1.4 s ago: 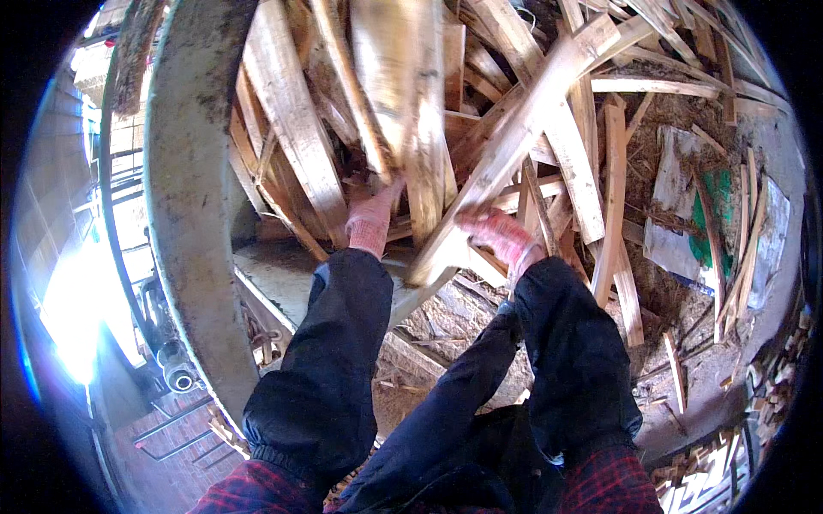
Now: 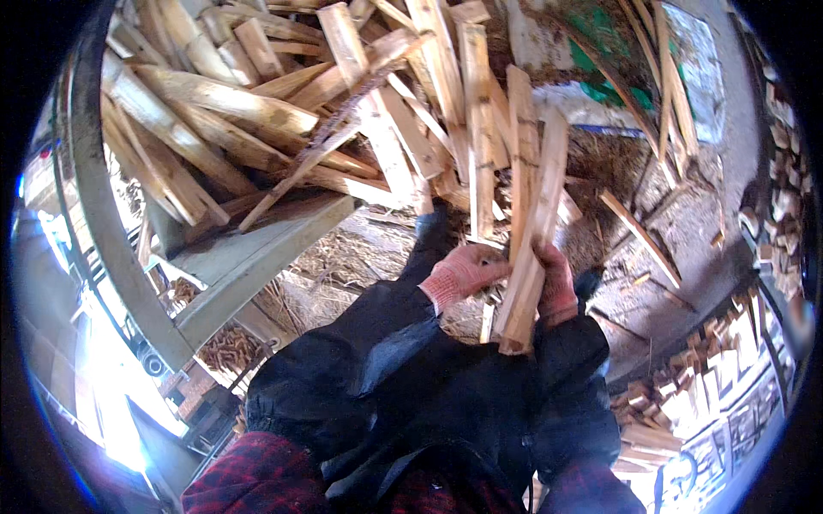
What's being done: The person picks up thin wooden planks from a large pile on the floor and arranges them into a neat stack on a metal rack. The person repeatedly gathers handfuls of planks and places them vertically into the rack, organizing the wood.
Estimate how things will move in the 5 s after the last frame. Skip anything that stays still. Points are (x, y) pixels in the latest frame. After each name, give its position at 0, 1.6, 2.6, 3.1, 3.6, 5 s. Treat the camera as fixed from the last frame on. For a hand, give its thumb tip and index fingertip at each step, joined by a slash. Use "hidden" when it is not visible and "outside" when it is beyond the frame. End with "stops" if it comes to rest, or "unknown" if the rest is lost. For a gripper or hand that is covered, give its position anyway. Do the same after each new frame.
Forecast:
bundle of wooden planks: (531, 218) (516, 156) (531, 239) (518, 269) (548, 344) (714, 436)
left hand: (497, 266)/(495, 258) (364, 150)/(367, 145) (310, 124)/(279, 92) (361, 176)/(357, 180) (489, 434)/(499, 412) (702, 440)/(717, 418)
right hand: (539, 242)/(514, 241) (521, 266)/(514, 232) (546, 302)/(530, 285) (523, 307)/(514, 294) (541, 396)/(536, 372) (711, 442)/(714, 426)

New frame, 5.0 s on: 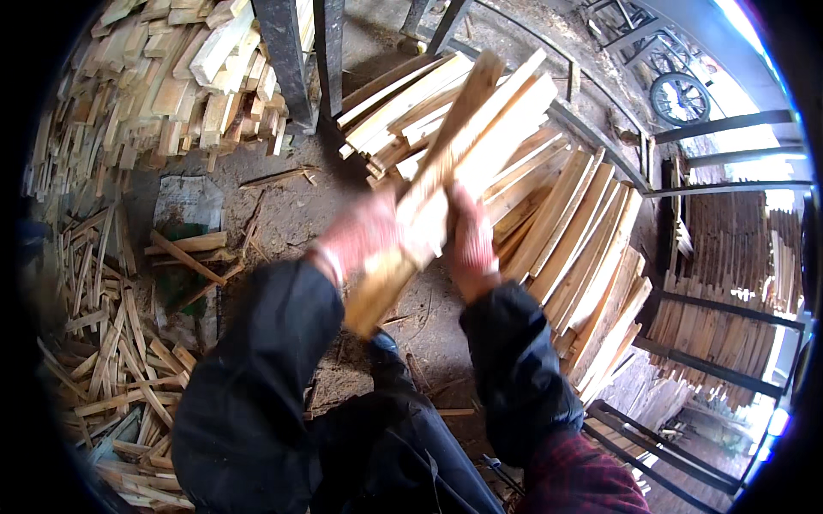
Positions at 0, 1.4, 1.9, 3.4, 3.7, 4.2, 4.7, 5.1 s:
bundle of wooden planks: hidden (213, 385) (224, 389) (234, 391) (242, 412) (232, 451) (229, 430) (229, 432)
wide brown wooden plank: hidden hidden hidden hidden (198, 372) (198, 372) (192, 380) (219, 397)
left hand: (422, 231)/(414, 192) (248, 403)/(255, 399) (261, 429)/(270, 420) (260, 407)/(265, 402) (274, 426)/(283, 415) (270, 500)/(282, 476) (269, 475)/(272, 455) (257, 460)/(271, 443)
right hand: (449, 191)/(449, 177) (249, 383)/(257, 384) (258, 387)/(263, 381) (261, 396)/(265, 394) (272, 439)/(267, 417) (244, 400)/(248, 383) (233, 375)/(244, 377) (259, 390)/(271, 400)

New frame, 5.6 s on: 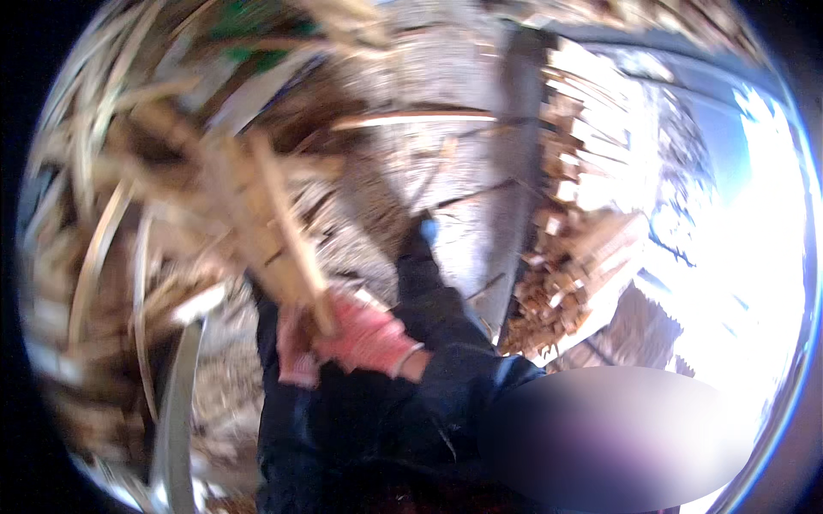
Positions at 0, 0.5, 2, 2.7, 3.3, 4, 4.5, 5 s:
bundle of wooden planks: (257, 225) (509, 226) (653, 153) (607, 123) (602, 118) hidden hidden hidden
short thin wooden stick: (414, 120) (414, 120) hidden hidden hidden (383, 113) (362, 27) (329, 35)
short flat wooden plank: hidden hidden hidden hidden hidden (308, 163) (215, 144) (212, 149)
long pale wooden plank: hidden hidden hidden hidden hidden hidden (300, 170) (276, 173)
left hand: (296, 309)/(306, 299) (486, 323)/(457, 289) (628, 160)/(616, 127) (599, 88)/(591, 69) (603, 128)/(598, 111) (383, 206)/(364, 206) (268, 169)/(263, 164) (270, 180)/(257, 176)
right hand: (325, 345)/(329, 297) (485, 370)/(496, 311) (634, 168)/(625, 159) (593, 133)/(582, 130) (591, 137)/(583, 134) (431, 127)/(437, 104) (399, 81)/(402, 59) (278, 172)/(276, 151)

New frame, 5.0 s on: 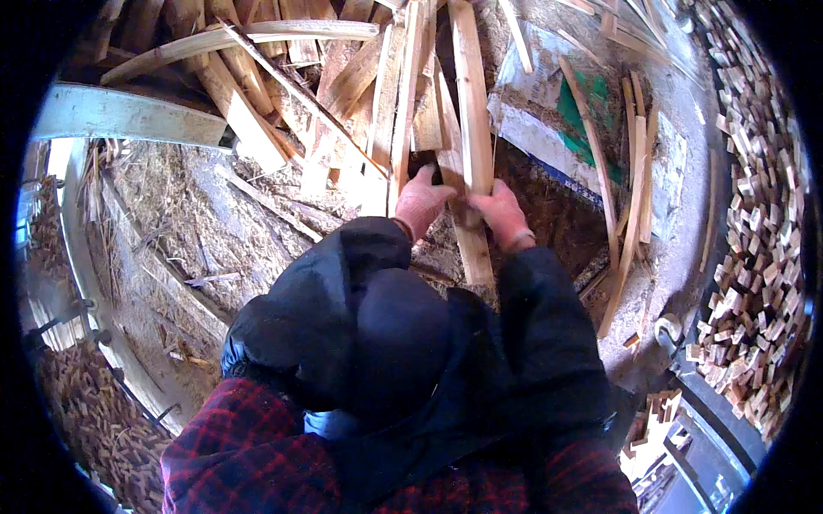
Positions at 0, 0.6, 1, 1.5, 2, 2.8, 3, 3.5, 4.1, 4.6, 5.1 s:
bundle of wooden planks: hidden hidden hidden hidden hidden hidden (473, 135) (461, 132) (439, 147) (467, 152) (466, 159)
short flat wooden plank: (472, 103) (600, 146) (537, 155) (548, 146) (548, 146) (548, 146) (548, 146) (561, 120) (556, 163) (489, 152) (480, 146)
long pale wooden plank: (460, 199) (562, 139) (467, 126) (467, 126) (467, 126) (467, 126) (467, 126) (467, 126) (467, 126) hidden hidden
narrow wooden slat: (385, 109) (385, 109) (367, 128) (465, 125) (589, 176) stops
narrow wooden slat: (406, 103) (406, 103) (406, 103) (407, 123) (437, 112) (440, 49) hidden hidden hidden hidden hidden
left hand: (441, 194)/(436, 174) (559, 184)/(552, 168) (394, 235)/(355, 202) (440, 270)/(436, 247) (437, 172)/(418, 157) (444, 112)/(453, 94) (479, 242)/(487, 238) (458, 241)/(470, 241) (415, 236)/(427, 222) (445, 228)/(447, 228) (441, 134)/(413, 106)
right hand: (456, 200)/(472, 189) (560, 248)/(565, 226) (496, 246)/(530, 233) (430, 223)/(432, 215) (469, 217)/(484, 195) (541, 214)/(549, 201) (507, 183)/(505, 172) (536, 139)/(528, 134) (513, 211)/(539, 211) (488, 191)/(509, 188) (472, 212)/(469, 206)

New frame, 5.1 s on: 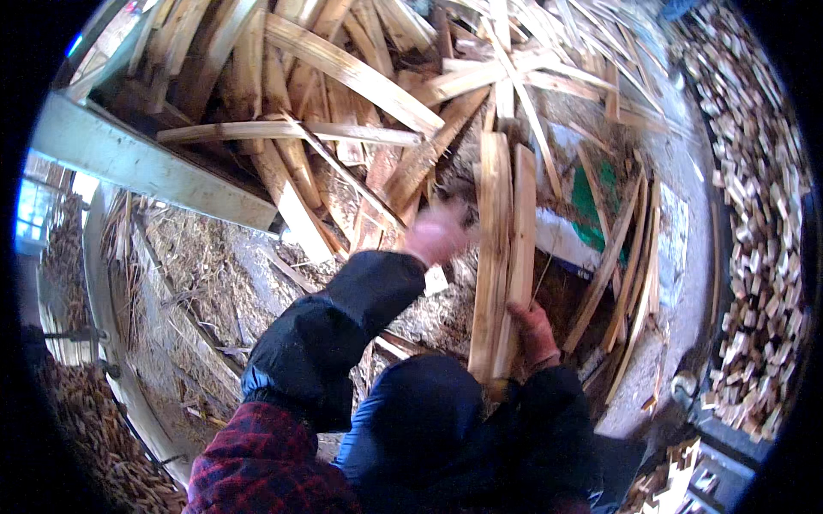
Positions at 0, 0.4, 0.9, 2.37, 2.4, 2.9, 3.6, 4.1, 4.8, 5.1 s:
bundle of wooden planks: (504, 257) (503, 254) (513, 248) (500, 253) (500, 253) (500, 240) (497, 242) (503, 236) (461, 246) (445, 250)
long thin bark strip: (345, 173) (345, 173) (401, 204) hidden hidden hidden hidden hidden hidden hidden
short flat wooden plank: (521, 251) (527, 253) (537, 232) hidden hidden hidden hidden hidden hidden hidden
broad pale wooden plank: (356, 72) (391, 59) (518, 216) hidden hidden hidden hidden hidden hidden hidden
long narrow pale plank: (289, 131) (289, 131) (289, 131) (429, 165) (413, 169) (493, 217) (491, 226) hidden hidden hidden
left hand: (485, 237)/(458, 208) (408, 59)/(407, 64) (359, 145)/(357, 100) (425, 236)/(426, 229) (425, 249)/(429, 245) (481, 280)/(476, 242) (373, 263)/(374, 260) (392, 254)/(388, 242) (405, 302)/(390, 293) (402, 311)/(378, 300)
right hand: (510, 305)/(506, 299) (511, 306)/(522, 299) (499, 307)/(535, 274) (535, 288)/(551, 274) (527, 284)/(542, 268) (490, 296)/(540, 261) (487, 293)/(531, 260) (441, 240)/(460, 243) (410, 306)/(420, 273) (410, 240)/(439, 199)

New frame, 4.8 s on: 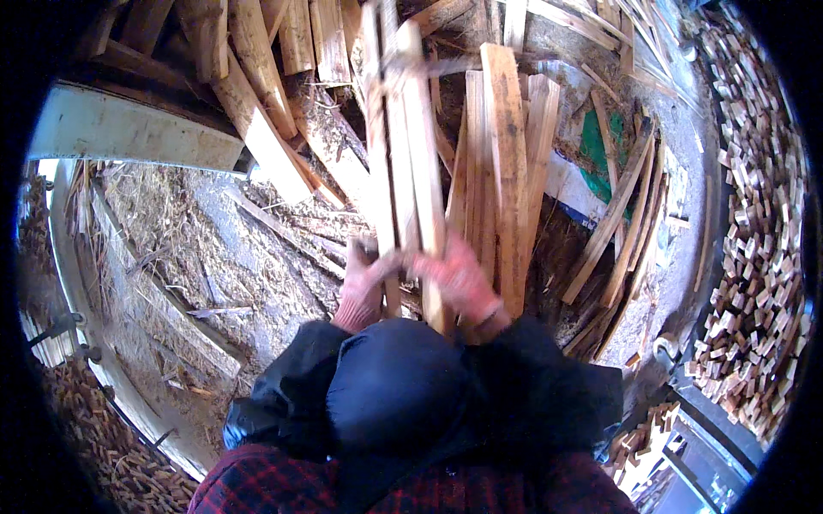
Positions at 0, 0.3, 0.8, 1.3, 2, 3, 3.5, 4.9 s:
bundle of wooden planks: (463, 186) (437, 189) (432, 180) (437, 200) (482, 205) (483, 213) (496, 237) (667, 439)
thin dark wood scrap: (444, 67) (444, 67) (449, 75) (631, 113) (678, 253) hidden hidden hidden
left hand: (397, 251)/(377, 239) (389, 258)/(359, 245) (418, 254)/(389, 243) (405, 255)/(379, 242) (418, 216)/(416, 209) (479, 185)/(465, 174) (489, 249)/(487, 223) (685, 434)/(696, 384)
right hand: (408, 258)/(415, 216) (405, 179)/(438, 131) (398, 81)/(415, 66) (667, 122)/(651, 95) (514, 228)/(531, 216) (526, 224)/(509, 220) (526, 270)/(510, 250) (635, 426)/(644, 390)

